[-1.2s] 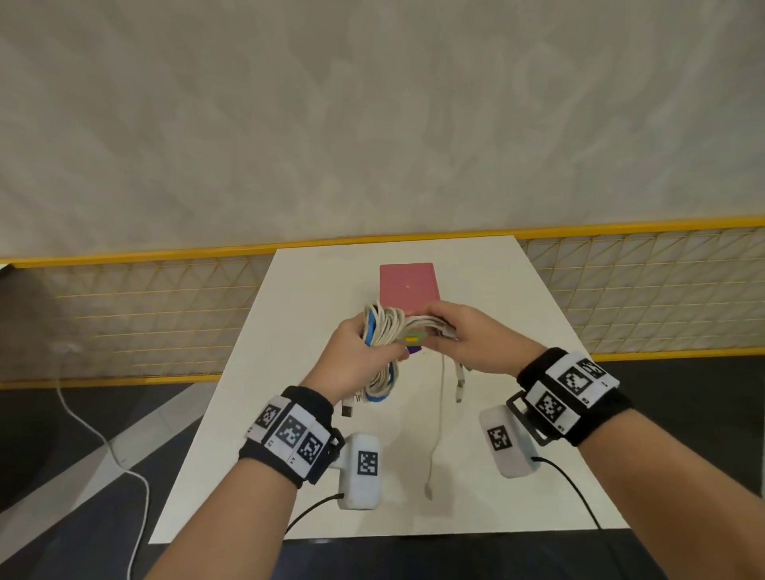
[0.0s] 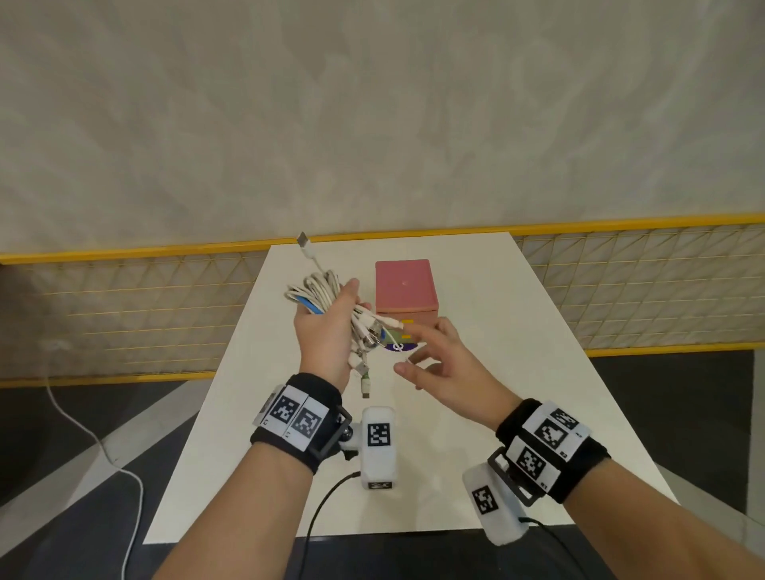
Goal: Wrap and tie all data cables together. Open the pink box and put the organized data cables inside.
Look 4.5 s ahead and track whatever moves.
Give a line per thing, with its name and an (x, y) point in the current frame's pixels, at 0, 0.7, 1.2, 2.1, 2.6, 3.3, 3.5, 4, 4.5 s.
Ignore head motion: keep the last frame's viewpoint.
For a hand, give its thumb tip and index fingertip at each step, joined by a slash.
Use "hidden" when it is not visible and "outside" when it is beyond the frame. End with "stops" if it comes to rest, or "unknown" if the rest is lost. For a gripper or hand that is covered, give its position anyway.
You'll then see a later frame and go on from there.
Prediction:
bundle of white and blue data cables: (337, 311) (360, 320) (375, 334) (355, 322) (338, 322) (400, 313) (400, 318) (401, 319) (412, 339)
green drawer of the pink box: (404, 335) (404, 335) (404, 335) (404, 335) (404, 335) (425, 332) (424, 337) (413, 354) (420, 354)
left hand: (359, 277)/(341, 281) (390, 307)/(375, 298) (406, 324)/(394, 314) (383, 323)/(361, 310) (352, 334)/(345, 324) (408, 327)/(397, 301) (406, 332)/(394, 295) (402, 335)/(395, 295) (401, 351)/(396, 338)
right hand: (395, 363)/(392, 329) (415, 346)/(419, 339) (408, 345)/(407, 293) (394, 325)/(368, 324) (441, 320)/(427, 311) (409, 339)/(424, 327) (412, 346)/(424, 336) (429, 350)/(443, 347) (434, 359)/(437, 319)

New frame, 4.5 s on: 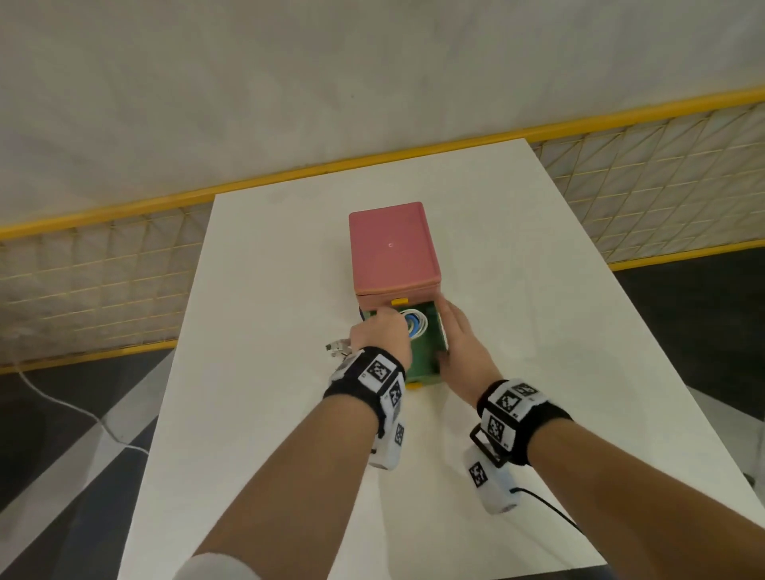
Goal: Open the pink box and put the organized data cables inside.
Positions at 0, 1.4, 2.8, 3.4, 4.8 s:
green drawer of the pink box: (421, 349) (410, 352) (410, 352) (410, 352) (399, 339)
left hand: (395, 343)/(387, 323) (421, 351)/(390, 314) (428, 361)/(403, 347) (387, 366)/(392, 353) (367, 311)/(386, 267)
right hand: (440, 352)/(441, 295) (422, 369)/(412, 312) (443, 352)/(428, 337) (429, 367)/(404, 325) (413, 328)/(388, 318)

